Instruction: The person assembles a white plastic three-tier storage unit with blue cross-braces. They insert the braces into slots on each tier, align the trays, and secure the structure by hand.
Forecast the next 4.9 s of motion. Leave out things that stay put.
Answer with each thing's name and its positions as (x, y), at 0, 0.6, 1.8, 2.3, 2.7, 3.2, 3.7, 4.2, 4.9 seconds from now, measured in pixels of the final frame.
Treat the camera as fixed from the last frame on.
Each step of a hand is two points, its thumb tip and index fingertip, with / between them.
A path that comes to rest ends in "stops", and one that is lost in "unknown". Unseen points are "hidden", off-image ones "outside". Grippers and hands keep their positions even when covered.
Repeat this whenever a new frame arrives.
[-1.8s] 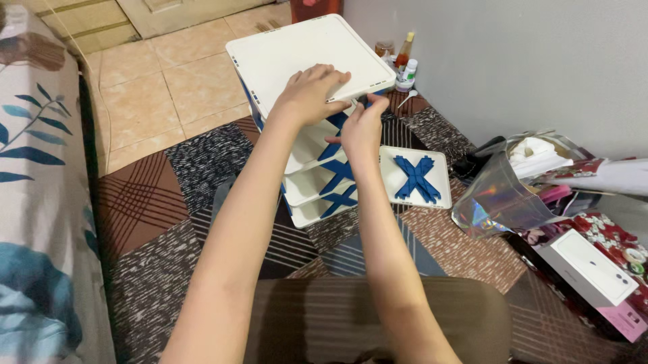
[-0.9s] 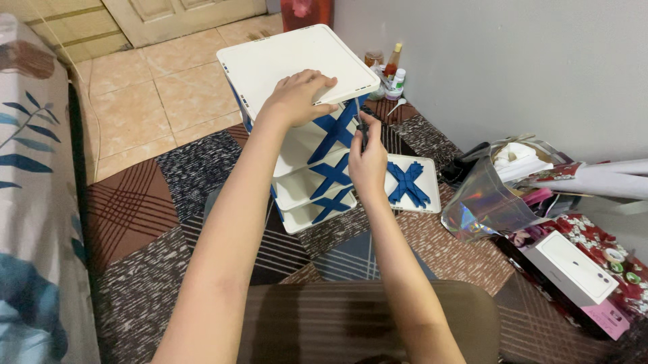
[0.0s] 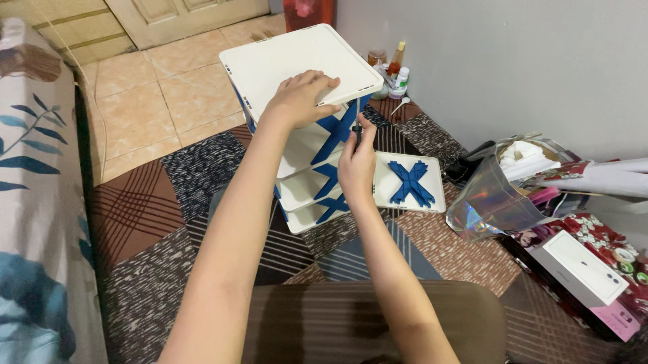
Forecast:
white tiered storage rack with blue cross-braces: (310, 131) (305, 133) (304, 128) (300, 123) (300, 123) (298, 123) (289, 120) (291, 123) (298, 127)
black-handled screwdriver: (358, 123) hidden (360, 119) (372, 126) (336, 120) (338, 117) (320, 103) (326, 110) (335, 118)
left hand: (337, 111)/(336, 80) (337, 108)/(335, 80) (262, 78)/(259, 93) (253, 64)/(252, 82) (253, 71)/(251, 86) (248, 74)/(248, 88) (236, 76)/(237, 88) (242, 78)/(241, 91) (252, 83)/(251, 93)
right hand: (353, 132)/(362, 115) (351, 111)/(364, 105) (354, 121)/(352, 111) (372, 129)/(370, 120) (336, 123)/(332, 115) (336, 119)/(331, 113) (317, 103)/(323, 101) (320, 113)/(323, 109) (331, 121)/(334, 117)

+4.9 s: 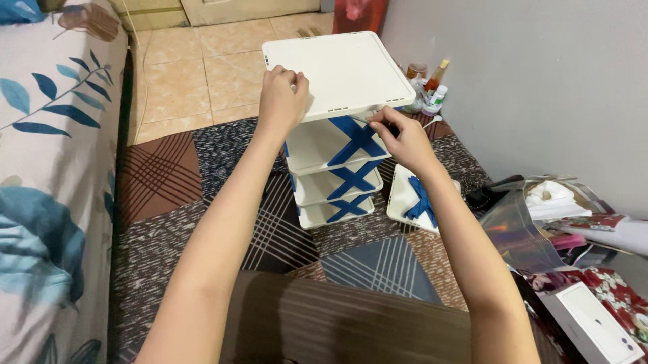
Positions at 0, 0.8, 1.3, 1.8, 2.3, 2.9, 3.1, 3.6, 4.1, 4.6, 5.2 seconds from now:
black-handled screwdriver: (377, 123) (387, 122) (376, 115) (363, 107) (363, 92) (438, 116) (439, 111) (430, 108) (432, 94) (434, 97) (430, 124)
left hand: (302, 76)/(299, 85) (299, 72)/(302, 82) (288, 103)/(273, 84) (291, 105)/(276, 83) (289, 102)/(275, 84) (286, 103)/(279, 83) stops
right hand: (372, 126)/(375, 122) (386, 125)/(389, 121) (374, 119)/(375, 116) (376, 102)/(376, 104) (361, 111)/(362, 106) (434, 117)/(436, 114) (436, 114)/(437, 110) (428, 109)/(429, 107) (431, 97)/(433, 95) (426, 103)/(430, 99) (433, 126)/(445, 121)

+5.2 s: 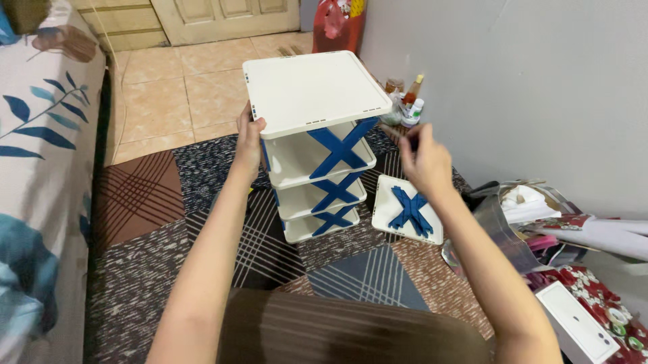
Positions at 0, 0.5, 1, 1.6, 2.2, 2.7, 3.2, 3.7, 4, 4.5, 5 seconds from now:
white tiered storage rack with blue cross-braces: (319, 142) (314, 140) (314, 143) (312, 138) (318, 140) (320, 142) (320, 147) (319, 144) (310, 142) stops
black-handled screwdriver: (400, 136) (339, 154) (343, 146) (326, 146) (347, 145) (347, 142) (397, 140) (364, 179) (371, 148) (393, 148) (372, 168)
left hand: (261, 119)/(254, 100) (257, 121)/(249, 102) (256, 121)/(250, 103) (252, 116)/(247, 101) (298, 145)/(288, 117) (308, 135)/(298, 121) (299, 148)/(283, 105) (277, 135)/(255, 116) (284, 145)/(266, 136) (322, 163)/(291, 148) (308, 146)/(310, 156)
right hand: (402, 139)/(413, 133) (343, 164)/(342, 154) (342, 148)/(351, 139) (323, 150)/(330, 147) (344, 150)/(353, 144) (341, 141)/(351, 135) (391, 141)/(404, 134) (350, 179)/(367, 166) (359, 148)/(366, 143) (389, 149)/(395, 143) (364, 169)/(359, 155)

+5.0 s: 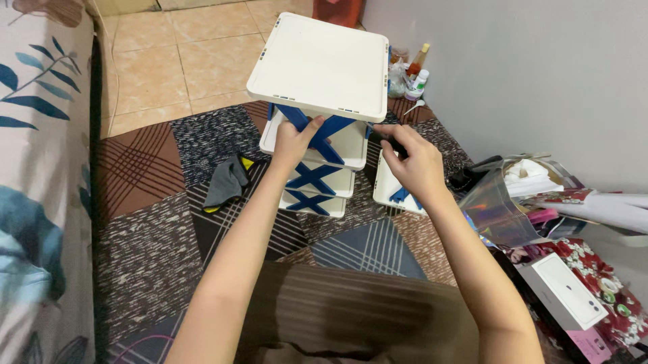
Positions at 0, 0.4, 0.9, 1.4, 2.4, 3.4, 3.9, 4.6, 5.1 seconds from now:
black-handled screwdriver: (391, 142) (385, 140) (385, 138) (386, 138) (386, 131) (382, 130) (383, 126) (382, 136) (378, 138)
left hand: (321, 118)/(321, 129) (316, 117)/(320, 130) (318, 120)/(315, 133) (318, 120)/(316, 131) (316, 121)/(314, 129) (312, 122)/(312, 135) (314, 121)/(314, 133) (314, 122)/(312, 137) (312, 123)/(311, 138)
right hand: (383, 143)/(378, 128) (378, 142)/(375, 129) (379, 139)/(377, 114) (379, 139)/(377, 113) (380, 134)/(376, 114) (376, 129)/(374, 113) (380, 130)/(379, 110) (374, 136)/(378, 112) (372, 136)/(380, 112)

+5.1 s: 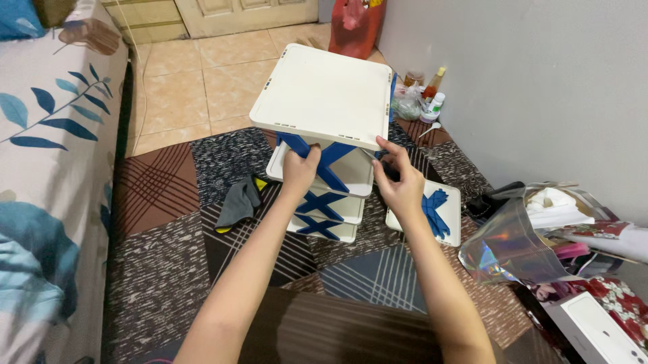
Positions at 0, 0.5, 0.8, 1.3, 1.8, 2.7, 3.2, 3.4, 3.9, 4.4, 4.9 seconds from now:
left hand: (318, 147)/(317, 161) (319, 149)/(319, 159) (321, 145)/(318, 151) (317, 148)/(295, 109) (312, 142)/(296, 118) (306, 142)/(286, 119) (308, 145)/(290, 121) (306, 145)/(290, 120) stops
right hand: (375, 162)/(383, 138) (379, 164)/(381, 140) (383, 166)/(381, 142) (386, 169)/(384, 144) (386, 166)/(386, 145) (376, 164)/(382, 145) (375, 160)/(385, 147) (383, 170)/(383, 146) (385, 165)/(381, 148) (384, 165)/(379, 145) (377, 163)/(378, 141)

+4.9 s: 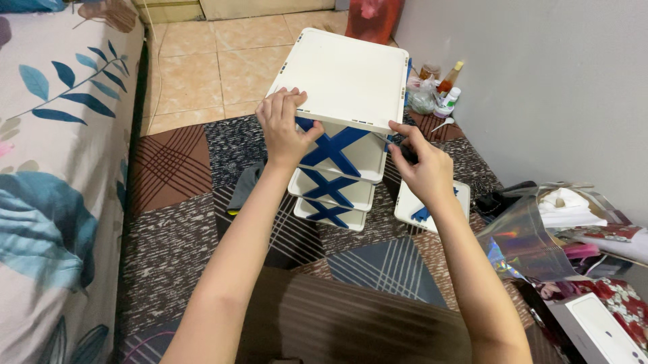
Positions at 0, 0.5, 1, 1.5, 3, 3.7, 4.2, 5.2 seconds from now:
white tiered storage rack with blue cross-braces: (338, 128) (336, 127) (338, 126) (336, 125) (321, 117) (323, 122) (329, 122) (329, 126)
black-handled screwdriver: (399, 149) (399, 141) (401, 142) (394, 143) (374, 130) (372, 114) (377, 129) (378, 128)
left hand: (320, 122)/(303, 97) (315, 119)/(298, 96) (318, 118)/(301, 94) (315, 119)/(298, 94) (283, 103)/(267, 82) (327, 130)/(314, 96) (342, 123)/(327, 93) (341, 124)/(328, 95)
right hand: (391, 147)/(393, 125) (391, 140)/(394, 126) (394, 146)/(394, 121) (386, 141)/(391, 119) (368, 132)/(371, 97) (359, 113)/(364, 96) (369, 128)/(385, 98) (367, 126)/(374, 102)

